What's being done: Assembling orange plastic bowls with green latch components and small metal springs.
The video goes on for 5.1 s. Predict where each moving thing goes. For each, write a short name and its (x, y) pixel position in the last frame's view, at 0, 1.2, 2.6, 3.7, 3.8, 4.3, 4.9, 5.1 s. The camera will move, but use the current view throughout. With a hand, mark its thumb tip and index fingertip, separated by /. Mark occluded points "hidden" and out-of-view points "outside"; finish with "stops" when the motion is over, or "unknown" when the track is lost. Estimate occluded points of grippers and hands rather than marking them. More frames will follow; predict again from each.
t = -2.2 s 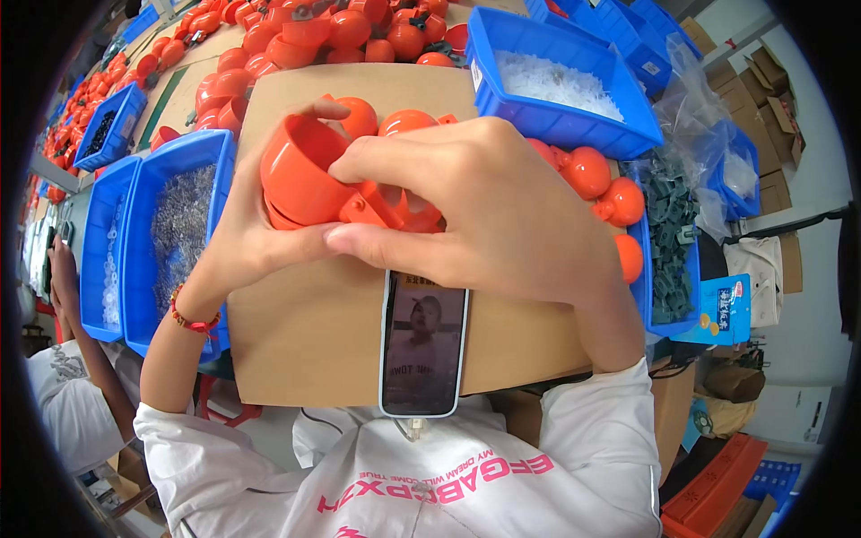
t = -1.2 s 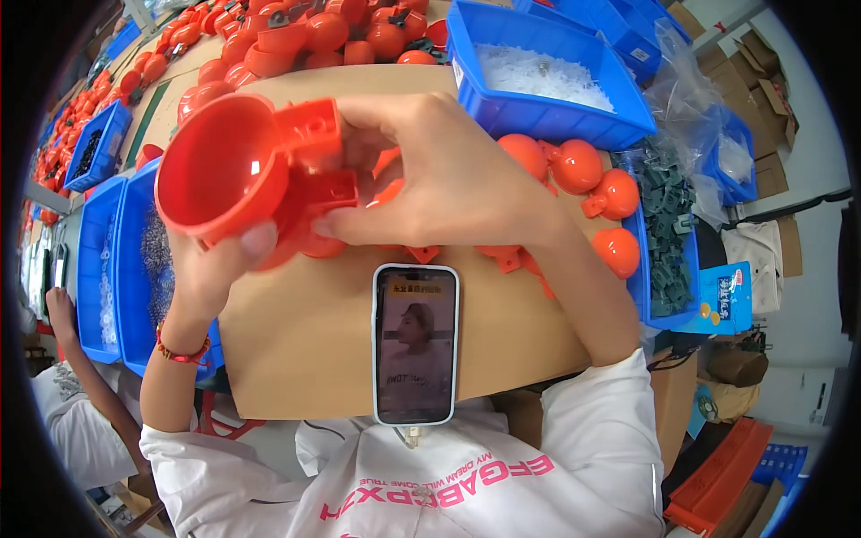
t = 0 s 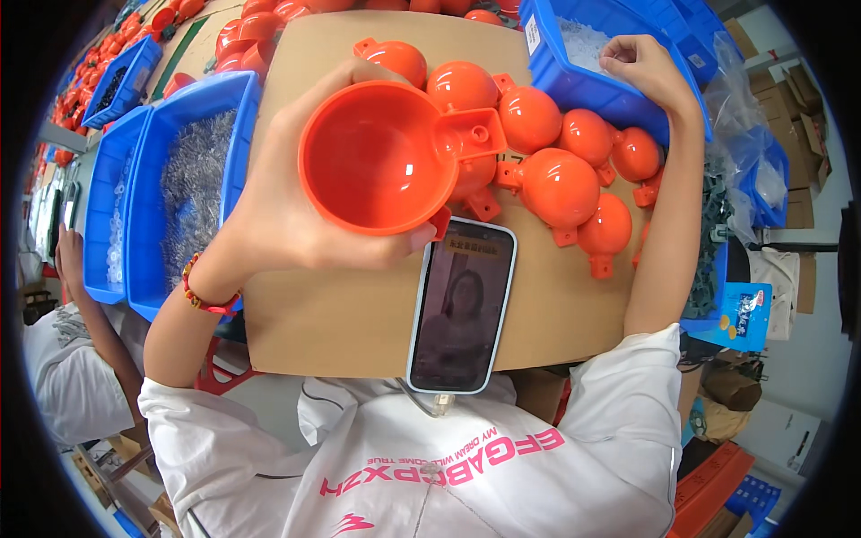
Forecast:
stack of orange plastic bowls: (383, 159) (394, 169) (403, 203) (413, 219) (414, 218) (420, 231) (415, 252) (407, 218)
white plastic pin: hidden hidden (542, 139) (506, 201) (507, 202) (502, 209) (515, 217) (522, 221)
white plastic pin: hidden hidden (440, 116) (438, 119) (438, 118) (449, 132) (463, 154) (474, 130)
left hand: (414, 227)/(412, 114) (414, 260)/(422, 131) (416, 280)/(446, 161) (418, 276)/(445, 168) (418, 274)/(444, 167) (428, 276)/(448, 179) (424, 330)/(461, 196) (402, 365)/(473, 156)
right hand: (602, 59)/(608, 59) (626, 16)/(626, 40) (533, 163)/(557, 143) (532, 208)/(518, 194) (531, 208)/(517, 194) (509, 215)/(507, 194) (519, 239)/(497, 176) (517, 219)/(504, 155)

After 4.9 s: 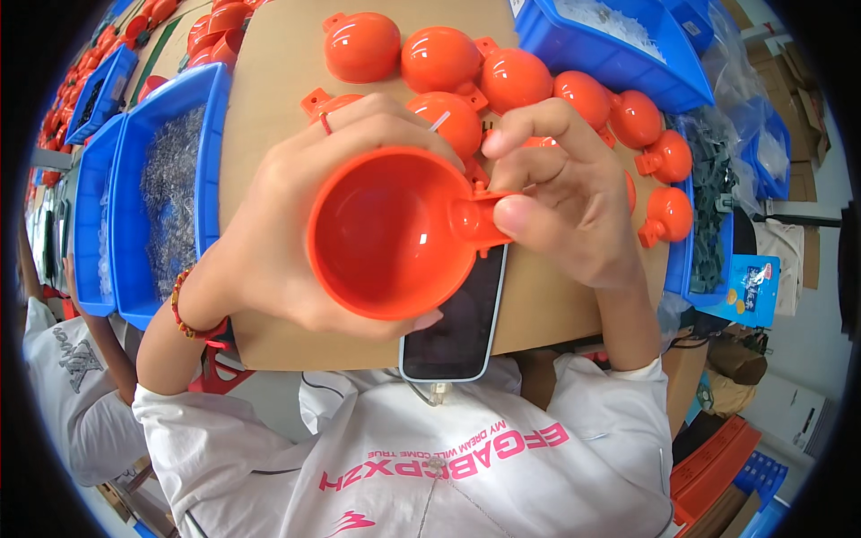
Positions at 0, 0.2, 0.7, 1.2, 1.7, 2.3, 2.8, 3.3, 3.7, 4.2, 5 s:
stack of orange plastic bowls: (393, 234) (374, 196) (390, 258) (353, 146) (367, 183) (365, 199) (350, 171) (331, 173) (295, 129) (255, 64) (284, 77)
white plastic pin: (503, 187) (510, 191) (520, 296) (479, 109) (498, 145) (509, 144) (482, 105) (494, 107) (457, 41) hidden hidden
white plastic pin: (440, 121) (446, 89) (489, 121) (521, 149) hidden hidden hidden hidden hidden hidden hidden
left hand: (410, 319)/(441, 167) (377, 366)/(451, 122) (368, 428)/(488, 181) (400, 256)/(394, 76) (394, 294)/(400, 111) (406, 281)/(384, 92) (402, 256)/(384, 94) (384, 263)/(370, 79) (357, 214)/(325, 26) (283, 92)/(285, 23) (303, 125)/(290, 40)
right hand: (510, 212)/(481, 143) (506, 189)/(487, 118) (474, 184)/(478, 155) (536, 166)/(530, 147) (461, 278)/(457, 263) (449, 268)/(413, 192) (443, 240)/(431, 196) (417, 257)/(413, 202) (468, 225)/(442, 156) unknown

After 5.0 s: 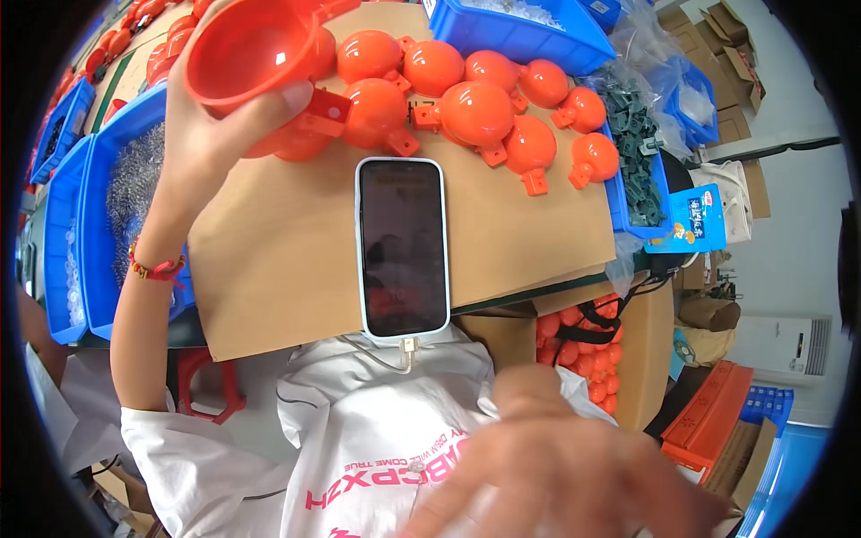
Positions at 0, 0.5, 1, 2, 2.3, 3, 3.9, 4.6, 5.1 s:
stack of orange plastic bowls: (256, 61) (288, 57) (303, 83) (300, 88) (294, 89) (288, 93) (286, 83) (276, 86) (262, 74)
white plastic pin: hidden (366, 9) (381, 42) (379, 49) (375, 47) (370, 50) (369, 37) (351, 42) (331, 28)
left hand: (271, 95)/(260, 34) (331, 94)/(310, 20) (339, 135)/(325, 36) (339, 142)/(322, 42) (334, 146)/(316, 42) (324, 154)/(310, 40) (324, 141)/(306, 31) (317, 141)/(290, 35) (306, 115)/(276, 36)

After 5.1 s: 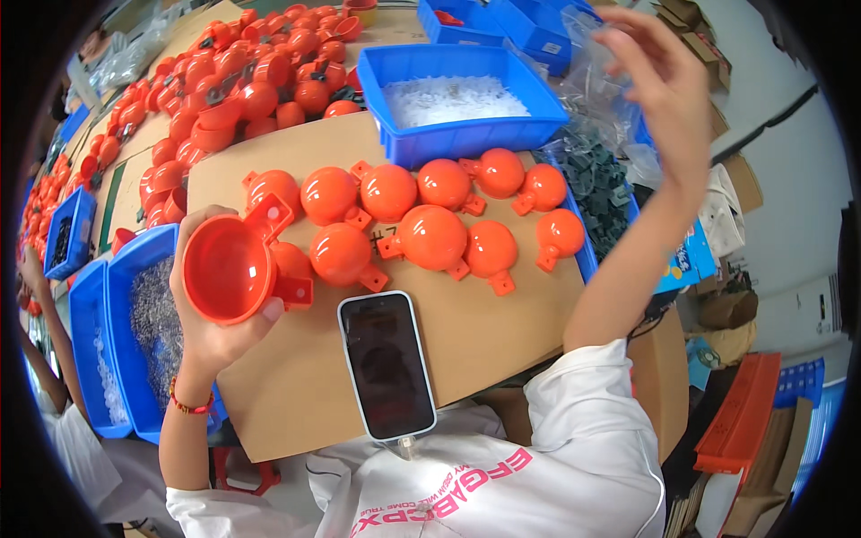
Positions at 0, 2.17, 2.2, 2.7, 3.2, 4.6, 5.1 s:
stack of orange plastic bowls: (233, 269) (222, 278) (225, 277) (229, 286) (296, 311) (243, 280) (238, 273)
white plastic pin: (273, 213) (268, 213) (272, 214) (276, 223) (350, 268) hidden hidden
handful of green latches: hidden (602, 237) (589, 246) (526, 265) stops
left hand: (276, 303)/(233, 221) (271, 321)/(229, 220) (272, 321)/(230, 221) (275, 329)/(232, 233) (342, 356)/(301, 263) (292, 323)/(250, 228) (283, 314)/(243, 224)
right hand: (603, 43)/(597, 21) (583, 234)/(594, 224) (566, 244)/(578, 234) (494, 102)/(499, 81) (418, 80)/(413, 74) (415, 50)/(396, 39) (422, 76)/(420, 65)

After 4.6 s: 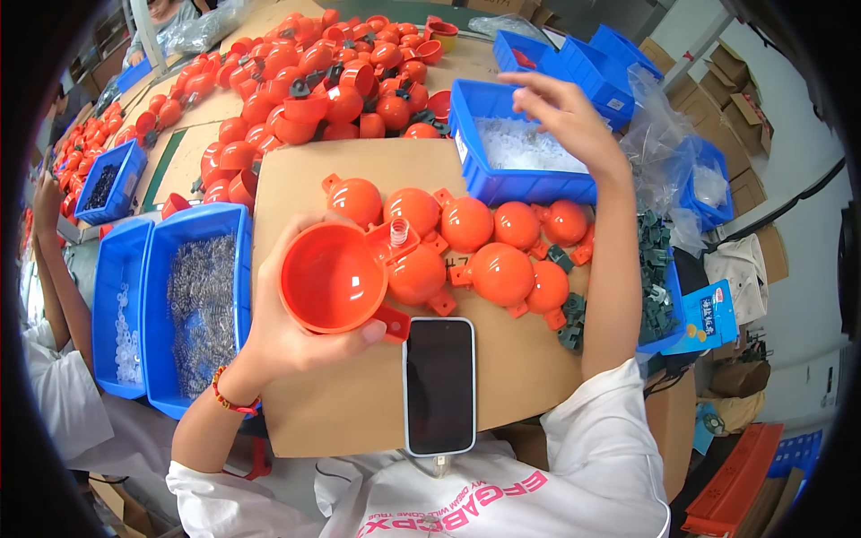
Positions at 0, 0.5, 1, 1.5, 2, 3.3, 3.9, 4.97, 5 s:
stack of orange plastic bowls: (335, 280) (327, 271) (335, 277) (367, 334) (359, 318) (371, 335) (367, 337) (351, 317) (350, 318)
small metal spring: (398, 233) (385, 225) (393, 236) (445, 321) (435, 301) (442, 321) (442, 321) (409, 303) (409, 304)
small metal spring: hidden hidden (535, 103) (384, 261) (394, 261) (399, 266) (381, 266) hidden hidden
left hand: (380, 330)/(349, 231) (370, 320)/(337, 225) (375, 332)/(348, 232) (383, 400)/(394, 293) (381, 407)/(385, 280) (384, 387)/(396, 298) (388, 390)/(395, 294) (377, 373)/(369, 281) (376, 372)/(368, 280)
right hand: (516, 96)/(498, 80) (506, 117)/(505, 106) (540, 110)/(531, 89) (403, 258)/(382, 252) (379, 247)/(398, 256) (383, 245)/(406, 253) (384, 245)/(393, 238) (520, 182)/(511, 137) (511, 184)/(500, 139)

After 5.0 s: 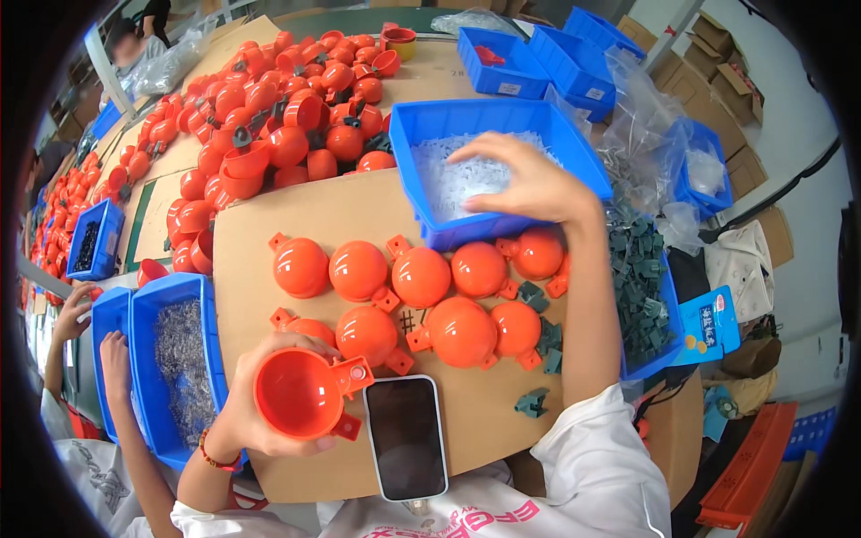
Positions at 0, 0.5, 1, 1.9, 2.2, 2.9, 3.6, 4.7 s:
stack of orange plastic bowls: (301, 394) (307, 391) (299, 372) (236, 354) (236, 351) (296, 384) (292, 492) (369, 430)
small metal spring: (358, 374) (367, 368) (356, 342) (274, 287) (270, 277) (356, 352) (353, 478) (424, 427)
small metal spring: hidden hidden hidden (318, 394) (319, 379) (361, 419) (354, 513) hidden
green plastic latch: (531, 402) (531, 402) (531, 402) (531, 402) (531, 402) (533, 414) (499, 402) (458, 426)
left hand: (333, 443)/(315, 354) (338, 443)/(321, 354) (335, 424)/(313, 334) (278, 397)/(245, 308) (259, 391)/(238, 302) (330, 416)/(309, 343) (332, 524)/(305, 452) (383, 481)/(381, 408)
right hand: (470, 215)/(456, 162) (449, 201)/(447, 191) (452, 158)/(451, 150) (349, 388)/(319, 388) (382, 404)/(329, 408) (525, 411)/(539, 388) (493, 408)/(506, 397) (451, 455)/(462, 394)

